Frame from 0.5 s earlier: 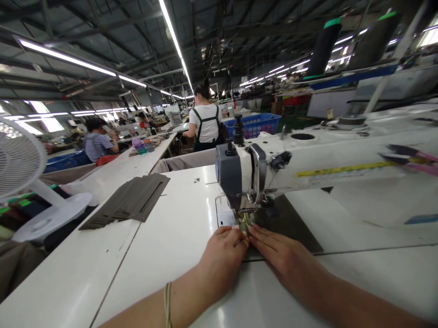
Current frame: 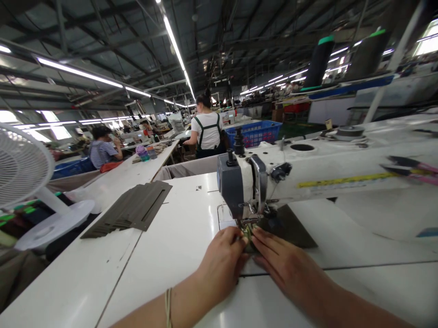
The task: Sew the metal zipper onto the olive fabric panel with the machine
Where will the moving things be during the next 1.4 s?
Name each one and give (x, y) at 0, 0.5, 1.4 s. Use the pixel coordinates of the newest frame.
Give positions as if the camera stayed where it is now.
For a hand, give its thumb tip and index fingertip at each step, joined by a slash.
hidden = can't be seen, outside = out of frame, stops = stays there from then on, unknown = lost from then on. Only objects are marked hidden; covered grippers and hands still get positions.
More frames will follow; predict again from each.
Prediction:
olive fabric panel with zipper: (281, 232) (277, 227) (277, 224)
left hand: (246, 252)/(250, 246) (247, 244)/(247, 246) (244, 241)/(243, 242)
right hand: (266, 249)/(250, 239) (269, 241)/(251, 237) (264, 237)/(250, 235)

